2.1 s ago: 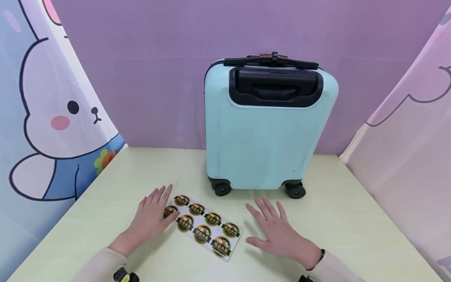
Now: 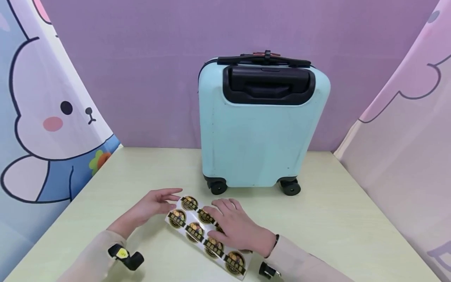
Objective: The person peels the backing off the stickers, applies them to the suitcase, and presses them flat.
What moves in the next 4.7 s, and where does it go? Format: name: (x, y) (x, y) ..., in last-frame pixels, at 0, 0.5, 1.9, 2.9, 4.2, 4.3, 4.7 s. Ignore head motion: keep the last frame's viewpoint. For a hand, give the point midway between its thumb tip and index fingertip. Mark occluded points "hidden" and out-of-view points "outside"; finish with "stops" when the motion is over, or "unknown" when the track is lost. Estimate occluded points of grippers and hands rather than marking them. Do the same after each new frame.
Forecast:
white sticker sheet: (210, 235) (223, 232) (235, 219) (238, 219) (240, 215) stops
round black and gold sticker: (189, 203) (200, 200) (214, 197) (214, 200) stops
round black and gold sticker: (177, 219) (189, 217) (204, 216) (209, 222) (211, 222) stops
left hand: (176, 198) (186, 196) (201, 193) (204, 200) stops
right hand: (204, 222) (206, 210) (211, 193) (212, 195) (216, 194) stops

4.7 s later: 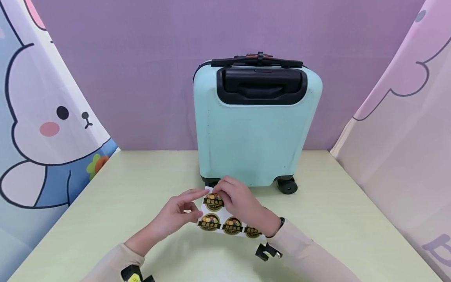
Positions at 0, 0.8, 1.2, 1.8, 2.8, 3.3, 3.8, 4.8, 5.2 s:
round black and gold sticker: (214, 202) (216, 202) (216, 202) (217, 202) (221, 202) (223, 203) (227, 203) (237, 197) (239, 193)
left hand: (204, 202) (205, 203) (206, 202) (205, 202) (203, 203) (202, 204) (198, 206) (193, 210) (191, 210)
right hand: (214, 194) (215, 194) (217, 194) (218, 195) (223, 194) (224, 194) (228, 193) (237, 189) (240, 184)

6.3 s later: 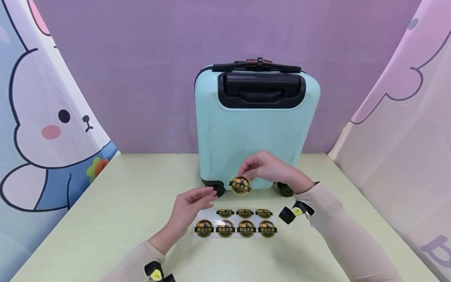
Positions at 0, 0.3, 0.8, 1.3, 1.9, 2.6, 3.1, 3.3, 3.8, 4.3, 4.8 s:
round black and gold sticker: (240, 185) (239, 185) (238, 183) (238, 182) (237, 176) (236, 167) (234, 159) (233, 156) (231, 147) (228, 139) (227, 133)
left hand: (211, 194) (222, 190) (230, 190) (230, 190) (230, 184) (228, 174) (227, 167) (226, 163) (223, 155) (221, 147) (220, 142)
right hand: (241, 176) (240, 175) (239, 173) (238, 173) (237, 166) (236, 158) (235, 151) (235, 146) (234, 138) (234, 130) (234, 124)

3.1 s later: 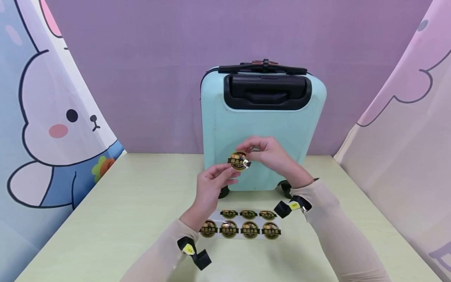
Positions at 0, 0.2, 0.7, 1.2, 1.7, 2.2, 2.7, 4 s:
round black and gold sticker: (239, 161) (238, 157) (236, 148) (233, 140) (232, 134) (230, 129) stops
left hand: (232, 168) (231, 164) (228, 156) (226, 148) (225, 143) (224, 140) (223, 139) (220, 138)
right hand: (240, 152) (240, 148) (239, 139) (239, 131) (239, 125) (240, 125) (238, 129) (240, 130)

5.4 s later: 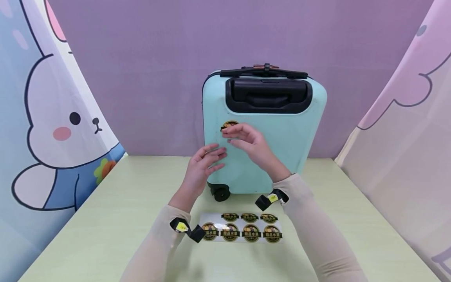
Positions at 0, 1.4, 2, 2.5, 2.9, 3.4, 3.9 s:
left hand: (217, 149) (215, 158) (213, 164) (208, 175) (203, 187) (195, 200) (194, 210)
right hand: (228, 136) (238, 144) (236, 154) (235, 172) (234, 184) (232, 196) (231, 209)

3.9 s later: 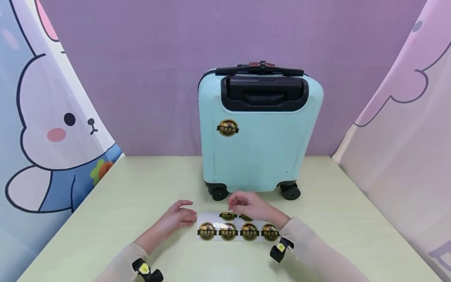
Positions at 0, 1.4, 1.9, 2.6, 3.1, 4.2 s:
white sticker sheet: (238, 225) (245, 225) (249, 220) stops
round black and gold sticker: (206, 231) (215, 228) (220, 224) stops
left hand: (191, 210) (204, 215) (210, 212) (214, 211) stops
right hand: (229, 208) (224, 220) stops

